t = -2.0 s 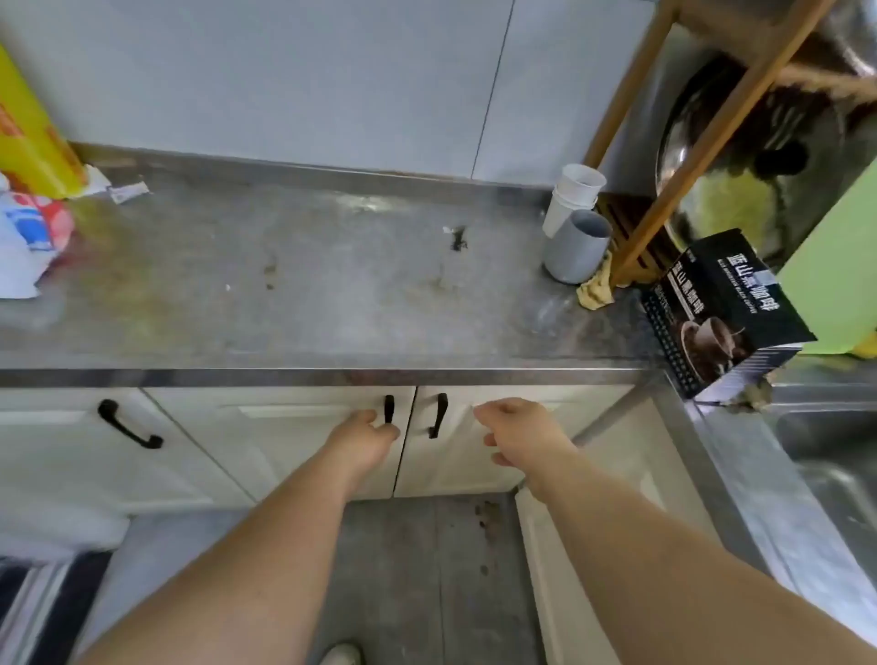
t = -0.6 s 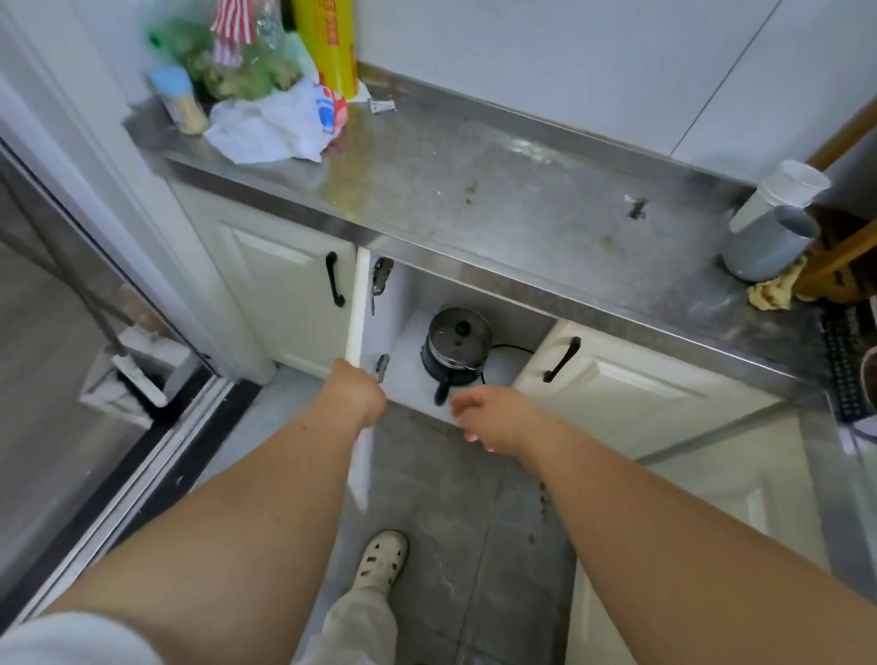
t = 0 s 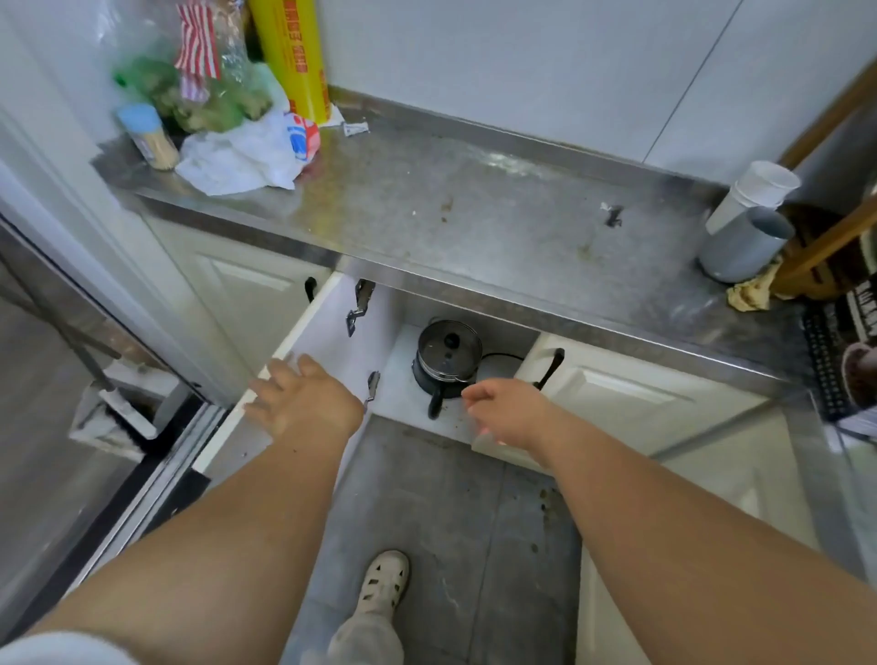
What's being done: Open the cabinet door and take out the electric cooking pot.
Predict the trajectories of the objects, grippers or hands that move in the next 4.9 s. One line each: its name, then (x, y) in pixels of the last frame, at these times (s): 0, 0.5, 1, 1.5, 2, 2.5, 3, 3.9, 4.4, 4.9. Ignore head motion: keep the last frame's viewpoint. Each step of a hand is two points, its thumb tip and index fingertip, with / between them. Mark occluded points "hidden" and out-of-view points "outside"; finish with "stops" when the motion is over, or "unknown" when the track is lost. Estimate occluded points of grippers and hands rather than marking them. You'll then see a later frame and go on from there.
white cabinet door with black handle: (623, 404) (613, 377) (611, 394) (652, 464) (733, 523) (759, 561) (732, 512) stops
left hand: (333, 407)/(295, 366) (546, 359)/(529, 327) (549, 377)/(539, 356) (615, 492)/(582, 501) (697, 621)/(684, 599) (669, 590)/(645, 586) (549, 484)/(533, 461) (469, 404)/(468, 409) (482, 412)/(479, 406) (498, 423)/(501, 407)
right hand: (473, 403)/(457, 390) (578, 383)/(569, 371) (605, 416)/(597, 402) (635, 486)/(633, 456) (733, 604)/(719, 584) outside/(782, 616) (641, 532)/(645, 512) (529, 431)/(528, 424) (534, 421)/(544, 412) (546, 413)/(561, 402)

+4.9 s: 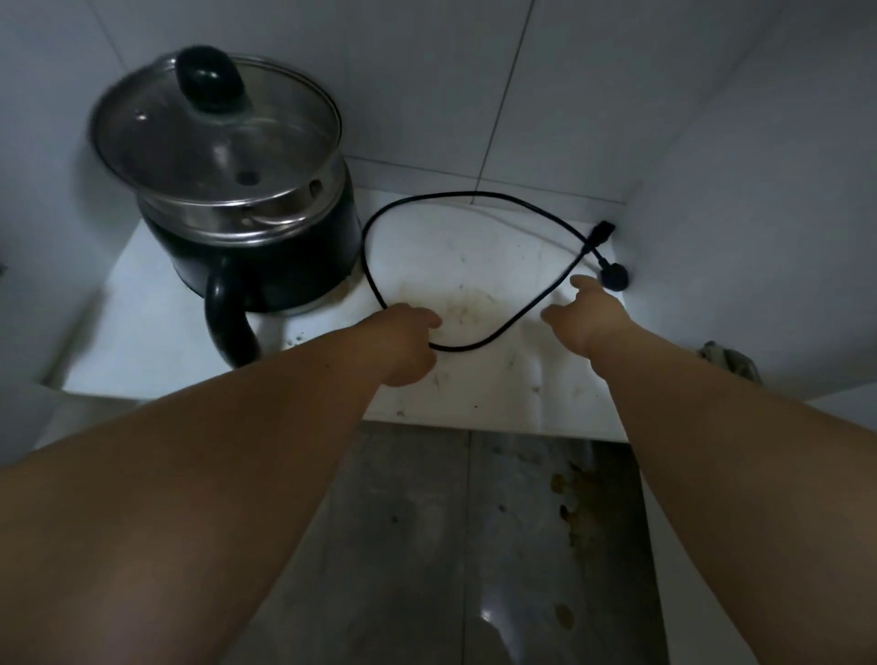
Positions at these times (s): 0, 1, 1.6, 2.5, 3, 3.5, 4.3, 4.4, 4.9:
dark green electric cooking pot: (260, 254) (260, 254) (275, 258) (303, 330) hidden hidden hidden hidden hidden
glass lid with green knob: (219, 123) (219, 123) (219, 123) (294, 108) hidden hidden hidden hidden hidden
steel steamer layer: (244, 213) (244, 213) (244, 213) (303, 286) hidden hidden hidden hidden hidden
black power cord: (459, 347) (428, 402) (365, 412) (419, 313) hidden hidden hidden hidden hidden
left hand: (436, 351)/(436, 311) (406, 390)/(392, 382) (265, 282)/(225, 294) (131, 361)/(134, 326) unknown
right hand: (548, 304)/(575, 274) (529, 303)/(550, 270) (485, 248)/(486, 244) (437, 186)/(412, 173) unknown

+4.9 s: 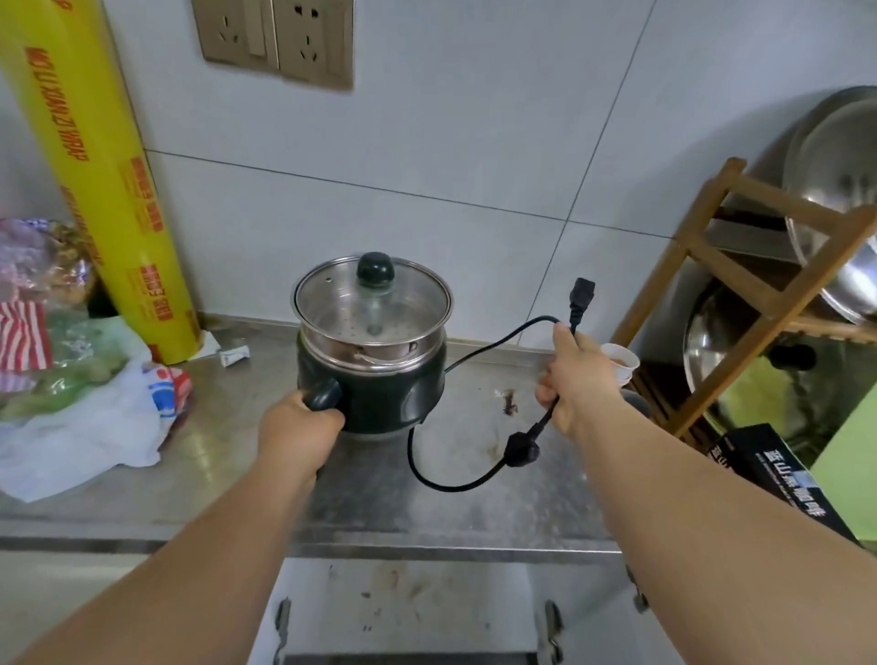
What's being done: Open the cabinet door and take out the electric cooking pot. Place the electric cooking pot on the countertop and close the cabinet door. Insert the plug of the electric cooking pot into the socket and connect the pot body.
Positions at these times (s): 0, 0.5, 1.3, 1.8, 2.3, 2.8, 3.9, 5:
white cabinet door with black handle: (270, 624) (270, 624) (270, 624) (270, 624) outside (334, 633) (422, 608) (422, 608)
white cabinet door with black handle: (610, 624) (610, 624) (610, 624) (610, 624) (610, 624) outside (536, 610) (536, 610)
glass lid with green knob: (373, 295) (370, 306) (384, 310) stops
steel steamer layer: (373, 350) (380, 353) (389, 357) stops
black power cord: (441, 487) (453, 489) (448, 475) (448, 475) (448, 475) (448, 475) (448, 475) (436, 395)
left hand: (336, 418)/(333, 406) (359, 419)/(355, 413) (336, 425)/(295, 422) outside outside outside/(489, 647) (471, 561)/(472, 538) (549, 462)/(545, 446)
right hand: (559, 329)/(548, 331) (556, 385)/(556, 392) (543, 401)/(564, 366) (466, 510)/(469, 475) outside outside/(680, 648) (597, 543)/(593, 548) (563, 466)/(573, 465)

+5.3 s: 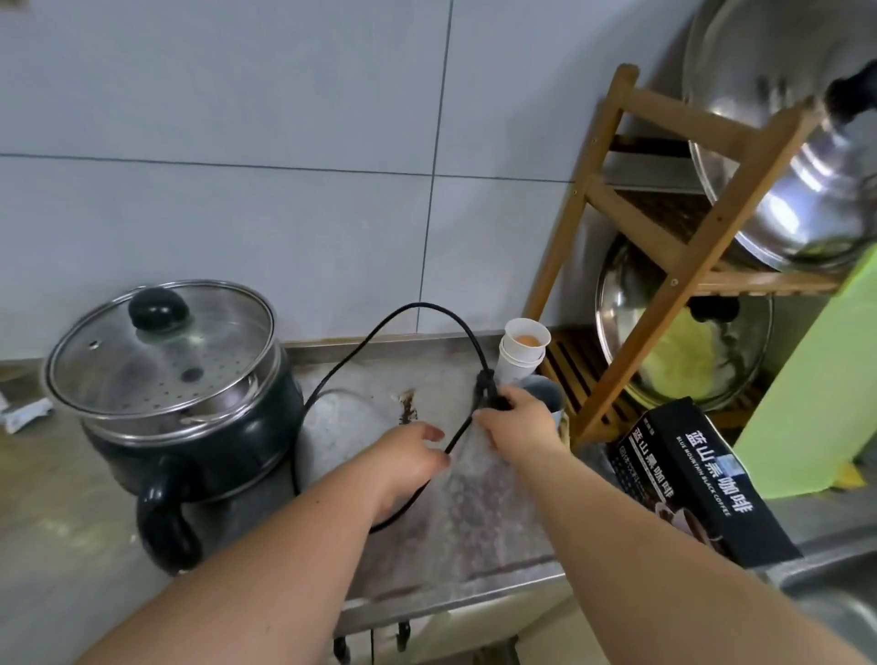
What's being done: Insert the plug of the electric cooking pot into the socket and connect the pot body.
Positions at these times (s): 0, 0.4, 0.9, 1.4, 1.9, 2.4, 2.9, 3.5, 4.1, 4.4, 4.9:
black power cord: (312, 400) (324, 314) (360, 432) (495, 435) (432, 487) (323, 453) (243, 339) (240, 323) (254, 319) (251, 324) (242, 334)
left hand: (448, 456)/(442, 431) (457, 348)/(464, 365) (434, 297)/(448, 323) (376, 189)/(349, 183) (378, 118)/(342, 117) outside outside outside outside outside outside
right hand: (477, 412)/(484, 394) (437, 396)/(433, 342) (463, 287)/(458, 299) (391, 235)/(369, 203) (366, 75)/(395, 11) (57, 12)/outside outside/(13, 6) (62, 28)/(35, 30) (80, 36)/(60, 37) (91, 51)/(72, 48) (100, 66)/(77, 64)

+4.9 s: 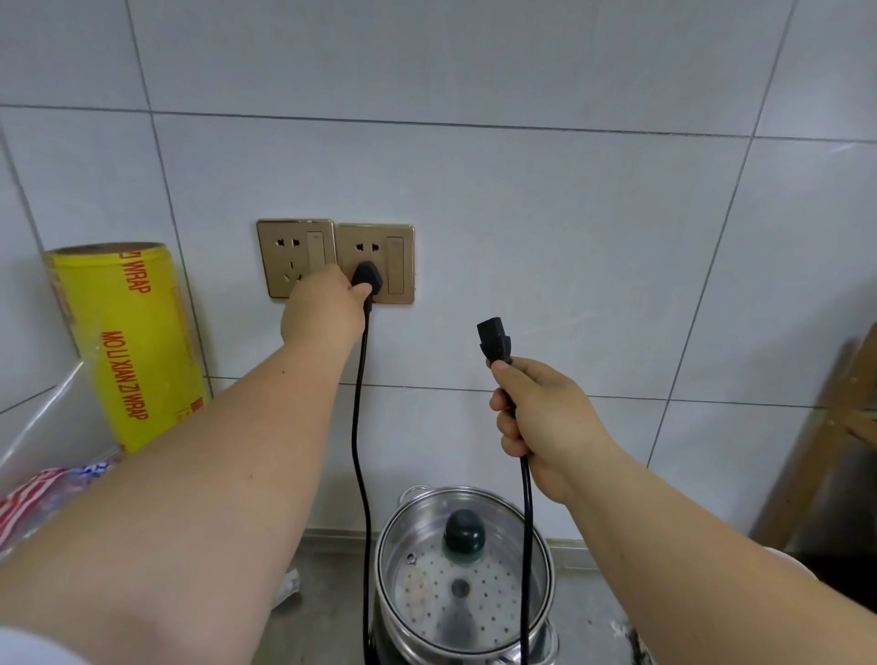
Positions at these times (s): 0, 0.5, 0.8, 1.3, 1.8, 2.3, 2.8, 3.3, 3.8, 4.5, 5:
dark green electric cooking pot: (386, 651) (386, 651) (386, 651) (386, 651) (386, 651) (435, 629) (472, 644) (486, 648) (491, 648) (502, 658) (517, 664)
glass lid with green knob: (465, 566) (465, 566) (465, 566) (465, 566) (465, 566) (465, 566) (510, 555) (516, 545) stops
steel steamer layer: (460, 638) (460, 638) (460, 638) (460, 638) (460, 638) (460, 638) (509, 624) (514, 615) stops
black power cord: (526, 562) (492, 608) outside outside outside outside outside outside outside outside outside
left hand: (360, 284)/(346, 306) (375, 301)/(352, 326) (471, 425)/(484, 420) (603, 562)/(636, 526) outside outside outside outside/(446, 618) outside/(447, 650) outside/(444, 638) outside/(454, 611)
right hand: (495, 366)/(483, 366) (473, 378)/(464, 376) (481, 457)/(463, 461) (577, 598)/(544, 553) outside outside outside outside outside outside outside

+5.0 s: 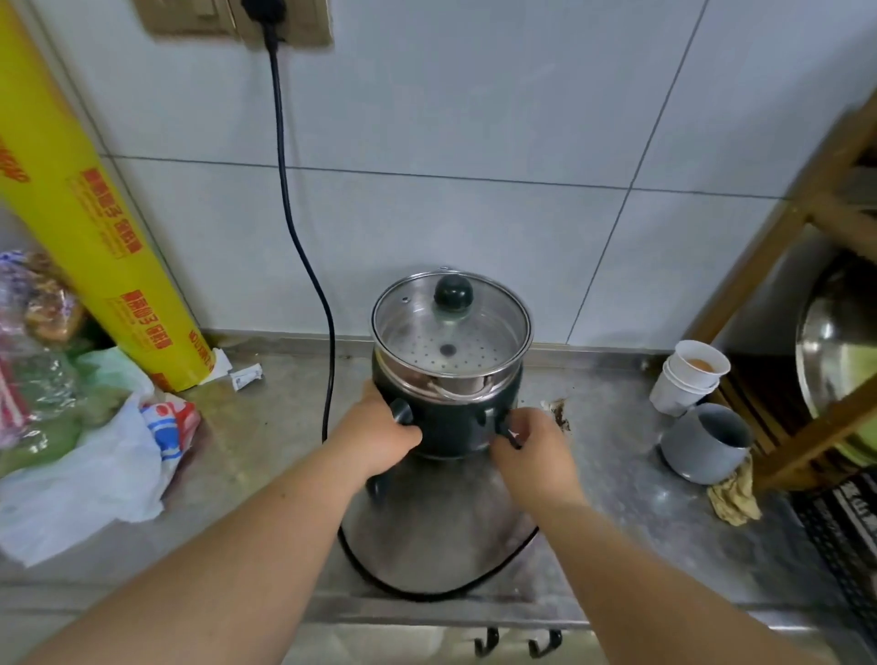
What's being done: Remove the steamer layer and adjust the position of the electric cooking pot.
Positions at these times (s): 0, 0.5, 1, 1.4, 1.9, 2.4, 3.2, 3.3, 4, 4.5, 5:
dark green electric cooking pot: (447, 418) (446, 431) (463, 428) (463, 428) (463, 428) (463, 428) (463, 428) (463, 428) (463, 428) (463, 428) (452, 415)
glass lid with green knob: (452, 321) (450, 330) (463, 331) (433, 266) (439, 309) (457, 351) stops
steel steamer layer: (448, 381) (450, 388) (459, 390) (455, 343) (613, 290) (657, 337) (663, 481) (672, 515) (693, 544) (703, 542) (703, 542)
black power cord: (345, 546) (366, 526) stops
left hand: (416, 434)/(393, 382) (420, 424)/(414, 418) (476, 308)/(479, 276) (425, 237)/(428, 201) (433, 276)/(436, 243) (464, 326)/(465, 297) (576, 377)/(585, 354) (599, 421)/(603, 399) (638, 523)/(639, 502) (473, 390)/(493, 366) (437, 462)/(433, 453)
right hand: (494, 431)/(500, 419) (545, 396)/(534, 399) (514, 375)/(511, 386) (495, 393)/(479, 392) (629, 351)/(626, 342) (682, 394)/(679, 386) (743, 555)/(739, 553) (763, 593)/(770, 594) (801, 621)/(785, 608) (602, 441)/(590, 415) (443, 466)/(429, 446)

